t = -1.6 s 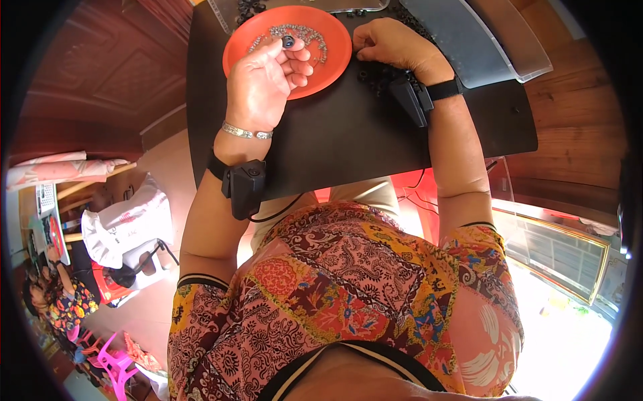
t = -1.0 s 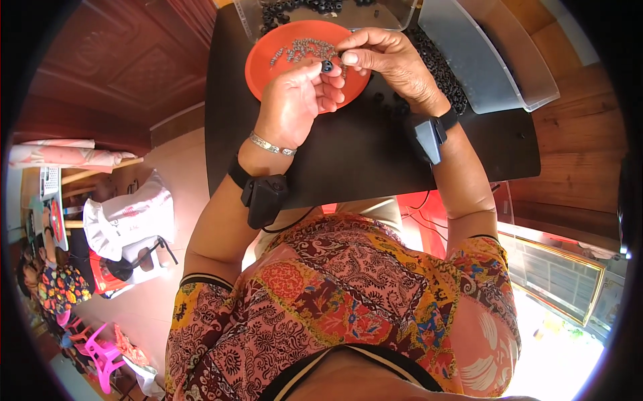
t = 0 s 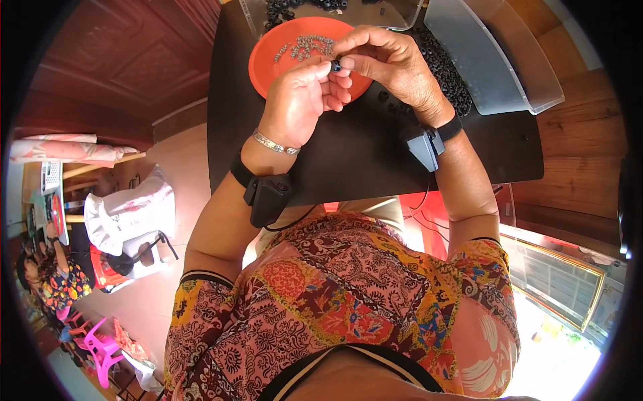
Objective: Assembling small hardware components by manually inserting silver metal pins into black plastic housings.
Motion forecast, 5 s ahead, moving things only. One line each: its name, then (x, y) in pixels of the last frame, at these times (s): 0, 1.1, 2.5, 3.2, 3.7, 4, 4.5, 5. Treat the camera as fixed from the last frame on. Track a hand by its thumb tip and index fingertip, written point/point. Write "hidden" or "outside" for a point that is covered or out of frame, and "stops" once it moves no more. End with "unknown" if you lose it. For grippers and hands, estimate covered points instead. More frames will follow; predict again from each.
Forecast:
black plastic housing: hidden hidden hidden hidden hidden hidden (389, 31) (332, 55)
left hand: (323, 64)/(341, 69) (321, 63)/(340, 67) (315, 57)/(337, 64) (306, 52)/(328, 55) (306, 51)/(327, 61) (308, 54)/(329, 64) (311, 56)/(332, 65) (318, 54)/(337, 59)
right hand: (347, 63)/(336, 52) (344, 58)/(336, 52) (331, 71)/(332, 50) (401, 16)/outside (431, 25)/(431, 19) (426, 44)/(427, 39) (392, 40)/(393, 30) (336, 68)/(333, 51)

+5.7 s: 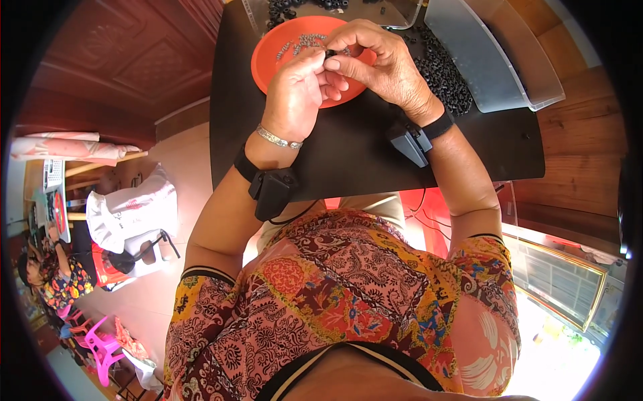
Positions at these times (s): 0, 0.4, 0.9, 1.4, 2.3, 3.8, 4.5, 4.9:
black plastic housing: (331, 54) (303, 43) (297, 41) (314, 48) (330, 57) (322, 54) (328, 55) (333, 60)
small black plastic insert: hidden hidden hidden hidden hidden hidden (387, 29) (343, 45)
small silver metal pin: hidden hidden hidden (338, 38) (327, 46) hidden hidden hidden
left hand: (317, 52)/(334, 57) (294, 44)/(313, 49) (284, 41)/(305, 45) (300, 46)/(323, 54) (317, 54)/(333, 62) (307, 52)/(326, 58) (316, 51)/(335, 63) (320, 55)/(338, 67)
right hand: (334, 63)/(335, 51) (344, 50)/(339, 43) (342, 70)/(343, 63) (343, 40)/(336, 36) (333, 46)/(323, 39) (349, 44)/(346, 30) (389, 42)/(389, 39) (350, 38)/(336, 44)

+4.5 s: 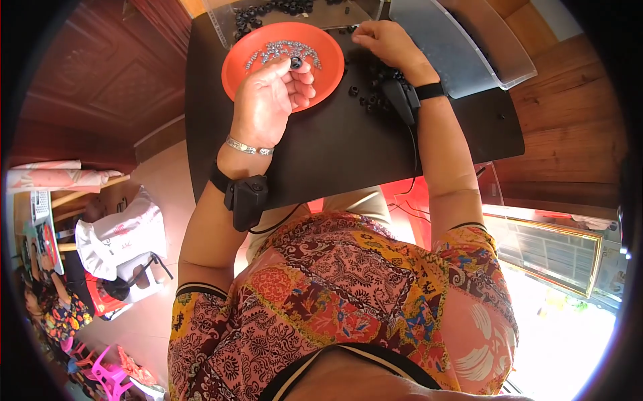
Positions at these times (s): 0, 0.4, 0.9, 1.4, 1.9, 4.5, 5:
small black plastic insert: (354, 29) (310, 51) (301, 57) hidden hidden hidden hidden
left hand: (283, 60)/(303, 69) (287, 63)/(307, 73) (286, 63)/(305, 71) (280, 64)/(298, 66) (281, 60)/(298, 57) unknown
right hand: (357, 42)/(356, 39) (316, 43)/(303, 50) (308, 51)/(296, 57) (295, 67)/(287, 57) (297, 74)/(291, 49) (353, 92)/(351, 78) (299, 50)/(291, 35)

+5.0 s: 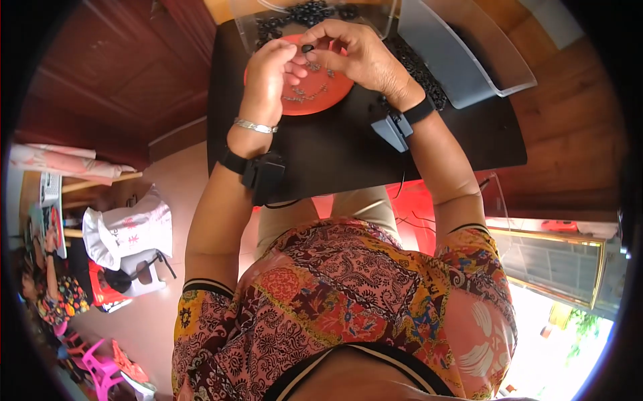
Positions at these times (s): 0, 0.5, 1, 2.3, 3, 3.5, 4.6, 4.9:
black plastic housing: (307, 48) (300, 59) (300, 64) (264, 53) (298, 64) (301, 64) (288, 56) (288, 55)
left hand: (289, 45)/(298, 50) (290, 57)/(305, 61) (288, 63)/(307, 62) (253, 53)/(271, 56) (286, 63)/(301, 66) (288, 64)/(303, 67) (278, 55)/(295, 60) (274, 56)/(290, 59)
right hand: (312, 57)/(305, 43) (306, 65)/(301, 50) (303, 77)/(299, 57) (318, 90)/(318, 84) (315, 49)/(303, 52) (308, 56)/(298, 58) (382, 25)/(380, 18) (383, 88)/(379, 82)

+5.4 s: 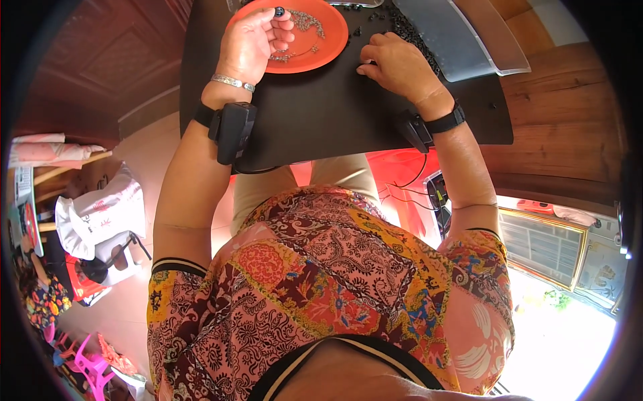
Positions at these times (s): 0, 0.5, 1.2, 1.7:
small black plastic insert: hidden outside (290, 1) hidden
left hand: (260, 11)/(275, 17) (276, 12)/(293, 18) (277, 10)/(297, 11) (272, 10)/(295, 12)
right hand: (363, 67)/(370, 59) outside (297, 5)/(291, 2) (294, 8)/(290, 3)

